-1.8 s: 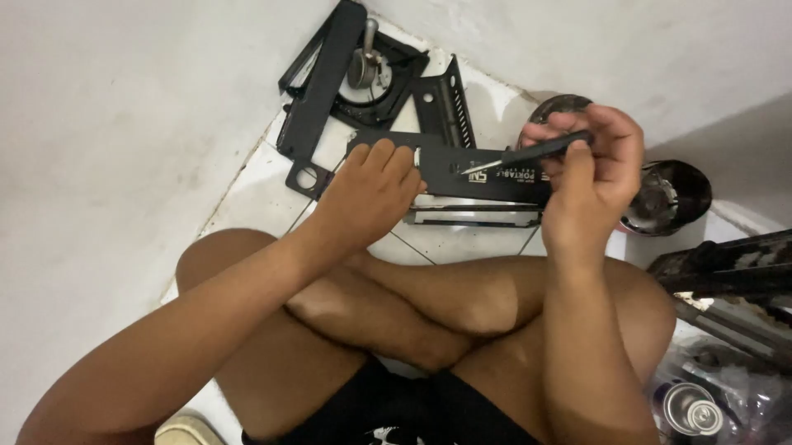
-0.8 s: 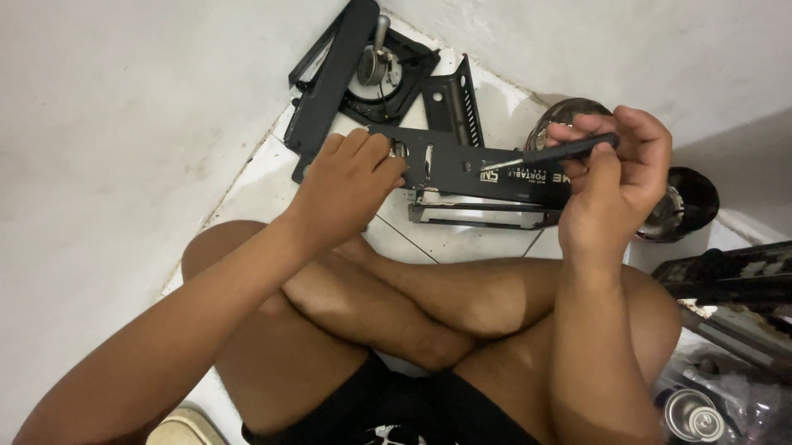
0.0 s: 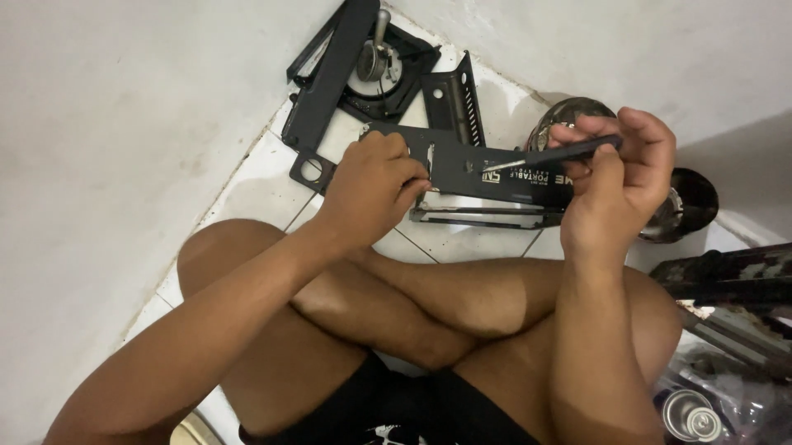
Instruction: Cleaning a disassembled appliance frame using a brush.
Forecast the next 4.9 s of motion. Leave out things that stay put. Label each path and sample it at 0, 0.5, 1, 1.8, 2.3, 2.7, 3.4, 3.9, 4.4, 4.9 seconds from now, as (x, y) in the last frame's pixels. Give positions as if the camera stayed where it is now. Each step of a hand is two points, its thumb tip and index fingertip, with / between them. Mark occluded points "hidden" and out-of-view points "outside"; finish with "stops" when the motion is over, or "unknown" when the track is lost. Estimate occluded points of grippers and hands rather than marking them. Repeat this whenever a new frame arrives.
black-handled screwdriver: (552, 156) (555, 176) (574, 186) (580, 182) (679, 187) (677, 248) (682, 261) (677, 268) (682, 283) (736, 337)
black stove frame with lettered front panel: (493, 180) (471, 174) (471, 174) (482, 175) (519, 183) (522, 188) (528, 188) (535, 186) (524, 230) (565, 287)
left hand: (424, 185)/(421, 183) (329, 88)/(331, 90) (351, 104)/(352, 107) (404, 197)/(392, 122) (404, 197)/(373, 118) (412, 201)/(387, 123) (426, 202)/(394, 118) (433, 183)/(404, 102) (414, 250)/(380, 194) (423, 345)/(427, 298)
right hand: (604, 150)/(628, 113) (607, 129)/(634, 106) (627, 136)/(647, 116) (536, 187)/(551, 153) (654, 172)/(672, 163) (645, 189)/(645, 173) (627, 214)/(640, 169) (660, 201)/(643, 168) (664, 190)/(637, 186) (724, 235)/(703, 207)

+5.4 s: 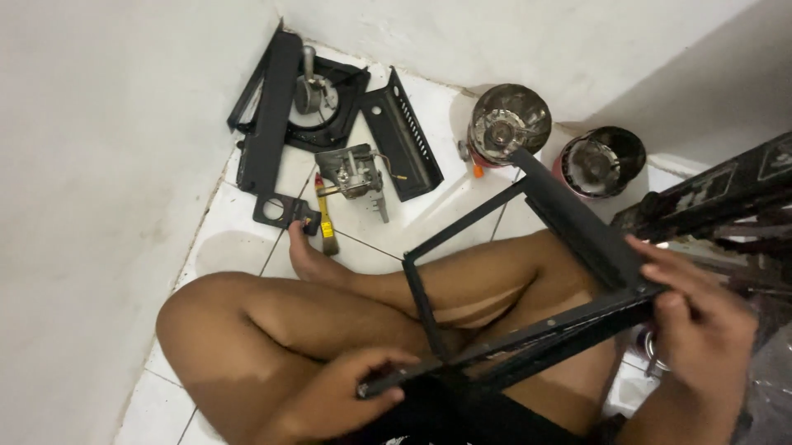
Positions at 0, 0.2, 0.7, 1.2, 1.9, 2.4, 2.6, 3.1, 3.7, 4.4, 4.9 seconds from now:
black-handled screwdriver: (653, 352) (635, 352) (599, 351) (506, 361) (573, 375) (561, 272) (529, 230) (486, 214) (480, 220) (464, 231) (478, 227)
black stove frame with lettered front panel: (520, 297) (511, 288) (482, 275) (420, 270) (406, 278) (396, 270) stops
left hand: (394, 397)/(415, 364) (369, 355)/(385, 317) (364, 306)/(382, 282) (443, 346)/(451, 277) (436, 311)/(454, 279) (439, 312)/(450, 274) (438, 305)/(458, 274) (435, 316)/(459, 274) (434, 316)/(453, 276) (437, 317)/(457, 276) (436, 314)/(459, 273)
right hand: (653, 293)/(647, 266) (624, 337)/(623, 316) (578, 323)/(583, 303) (504, 316)/(506, 294) (572, 311)/(557, 276) (596, 246)/(603, 198) (561, 191)/(551, 167) (498, 209)/(495, 152) (482, 226)/(502, 156) (473, 221)/(460, 167) (495, 221)/(488, 172)

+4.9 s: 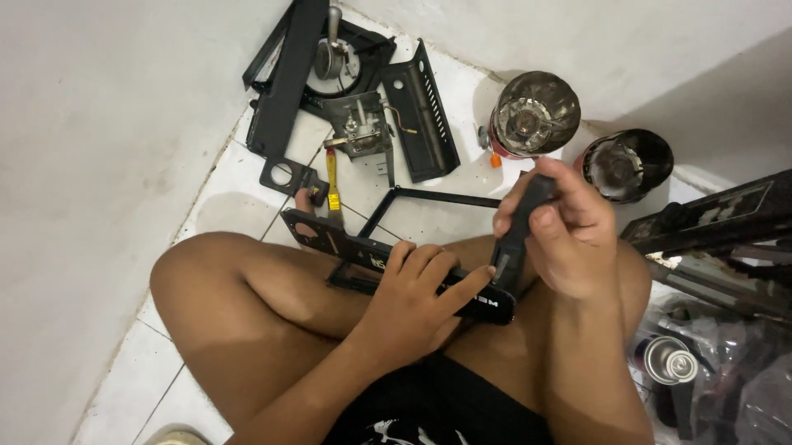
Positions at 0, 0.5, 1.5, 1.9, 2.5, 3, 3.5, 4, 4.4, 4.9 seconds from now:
black-handled screwdriver: (521, 220) (514, 220) (533, 236) (532, 251) (598, 325) (648, 392) (791, 281) (757, 228) (645, 248) (633, 258)
black stove frame with lettered front panel: (418, 251) (418, 251) (421, 253) (420, 253) (505, 250) (614, 266) (622, 237) (603, 215) (624, 220) (618, 228)
metal plate with gas valve: (359, 127) (359, 127) (359, 127) (359, 127) (359, 127) (359, 127) (359, 127) (386, 122) (387, 63) (502, 19)
left hand: (458, 305)/(490, 266) (458, 305)/(489, 269) (460, 304)/(492, 274) (489, 320)/(488, 285) (525, 300)/(516, 278) (621, 348)/(626, 330) (466, 222)/(452, 162) (379, 153)/(373, 96) (376, 103)/(379, 27) (461, 49)/outside
right hand: (541, 216)/(542, 162) (524, 213)/(524, 166) (546, 231)/(549, 173) (555, 247)/(535, 206) (559, 312)/(578, 268) (596, 352)/(722, 306) (736, 258)/outside (714, 220)/(780, 160) (738, 246)/(751, 223) (724, 254)/(706, 239)

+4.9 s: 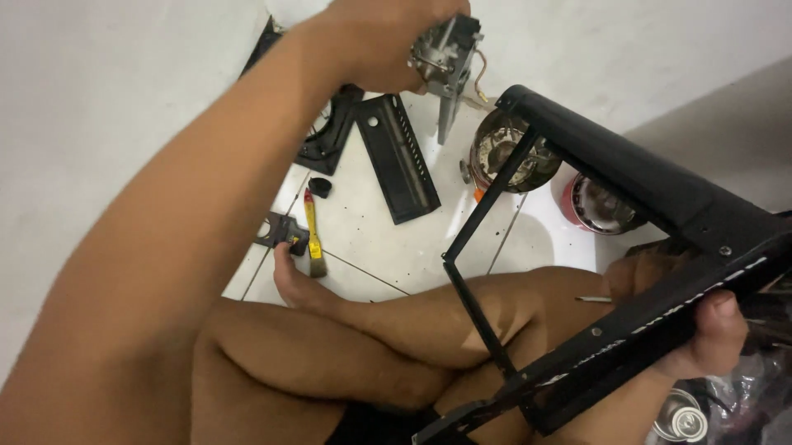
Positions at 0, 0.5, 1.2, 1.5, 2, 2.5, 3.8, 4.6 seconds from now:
black-handled screwdriver: (613, 299) (610, 294) (485, 144) (365, 139) (371, 125) (391, 187) (417, 168) (408, 146)
black stove frame with lettered front panel: (594, 266) (594, 264) (416, 279) (366, 265) (330, 216) (315, 207) (329, 213) (327, 217)
black vented metal panel: (397, 157) (397, 157) (397, 157) (397, 157) (397, 157) (397, 157) (372, 149) (364, 84)
left hand: (410, 93)/(454, 24) (421, 102)/(474, 24) (330, 279)/(363, 154) (267, 238)/(271, 183) (261, 169)/(262, 159) (283, 162)/(266, 135) (296, 197)/(298, 149) (294, 195)/(296, 148)
right hand: (709, 293)/(687, 276) (717, 300)/(701, 270) (469, 183)/(417, 105) (331, 167)/(315, 135) (351, 141)/(350, 120) (391, 199)/(370, 163) (416, 179)/(424, 164) (403, 149)/(414, 140)

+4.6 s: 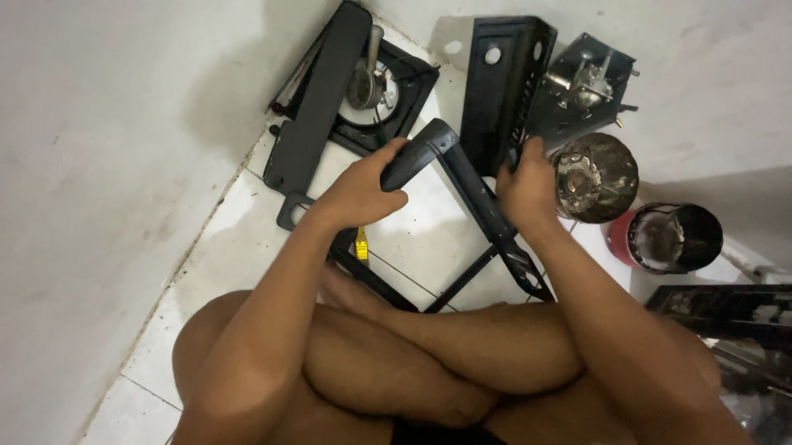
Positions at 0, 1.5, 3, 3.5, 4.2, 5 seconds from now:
black-handled screwdriver: (512, 161) (500, 120) (469, 118) (464, 126) (458, 124) (445, 123)
black stove frame with lettered front panel: (427, 225) (437, 224) (451, 230) stops
black vented metal panel: (505, 93) (496, 55) stops
left hand: (403, 198)/(402, 142) (411, 197)/(402, 151) (426, 166)/(430, 135) (426, 168)/(431, 137) (426, 170)/(429, 139) (427, 175)/(430, 141)
right hand: (508, 163)/(520, 155) (490, 121)/(504, 106) (466, 110)/(464, 115) (458, 117)/(458, 125) (448, 119)/(452, 122) (441, 121)/(438, 102)

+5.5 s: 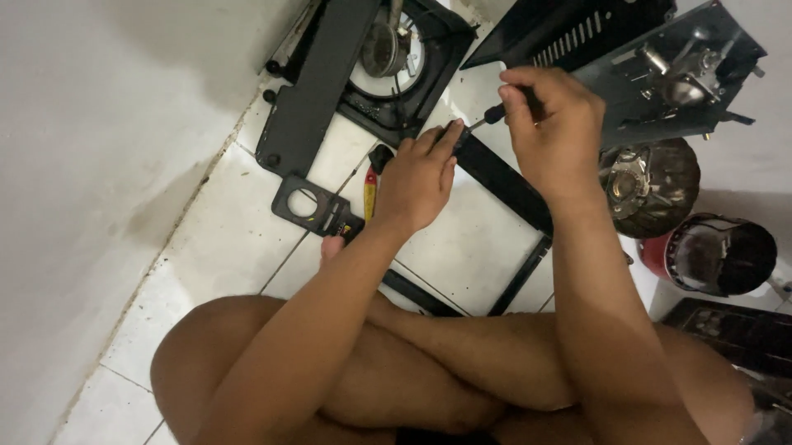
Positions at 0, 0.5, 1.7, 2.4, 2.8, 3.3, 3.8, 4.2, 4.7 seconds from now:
black-handled screwdriver: (501, 111) (492, 117) (485, 126) (488, 124) (489, 123) (486, 130) (488, 134) (483, 133) hidden
right hand: (506, 94)/(507, 76) (495, 91)/(506, 88) (494, 118)/(530, 132) (468, 130)/(483, 111) (505, 133)/(477, 119) (501, 133)/(514, 123) (502, 120)/(529, 133) (515, 126)/(503, 128) (495, 121)/(480, 125)

